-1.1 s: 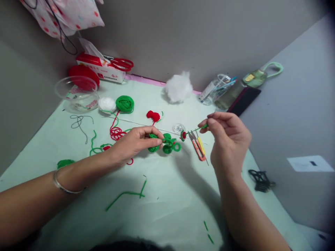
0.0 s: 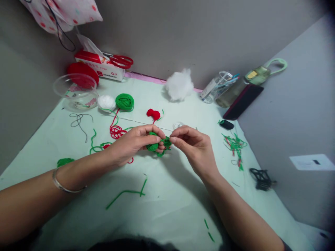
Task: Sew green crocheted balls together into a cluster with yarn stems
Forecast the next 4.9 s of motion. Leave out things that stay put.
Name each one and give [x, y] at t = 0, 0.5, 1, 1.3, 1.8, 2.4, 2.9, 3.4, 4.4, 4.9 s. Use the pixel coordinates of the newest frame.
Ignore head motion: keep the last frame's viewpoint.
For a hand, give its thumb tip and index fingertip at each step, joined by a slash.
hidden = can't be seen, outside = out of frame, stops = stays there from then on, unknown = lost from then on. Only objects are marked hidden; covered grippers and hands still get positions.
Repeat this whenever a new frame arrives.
green crocheted ball cluster: [159, 144] [158, 144] [158, 144] [158, 145] [159, 147] [159, 149] [158, 137] [156, 131] [160, 148] [156, 136]
needle threaded with green yarn: [171, 139] [171, 138] [169, 139] [167, 140] [167, 140] [163, 143] [164, 138] [172, 137] [177, 139] [171, 135]
left hand: [164, 138]/[165, 139] [164, 139]/[164, 140] [164, 139]/[165, 140] [164, 139]/[165, 141] [165, 144]/[167, 140] [165, 145]/[164, 143] [165, 135]/[163, 131] [160, 132]/[161, 124] [169, 146]/[167, 143] [160, 129]/[160, 131]
right hand: [169, 139]/[172, 139] [170, 137]/[173, 139] [169, 138]/[171, 140] [167, 139]/[170, 141] [167, 141]/[170, 141] [163, 141]/[165, 146] [166, 141]/[165, 145] [173, 140]/[175, 147] [176, 137]/[183, 144] [175, 135]/[174, 133]

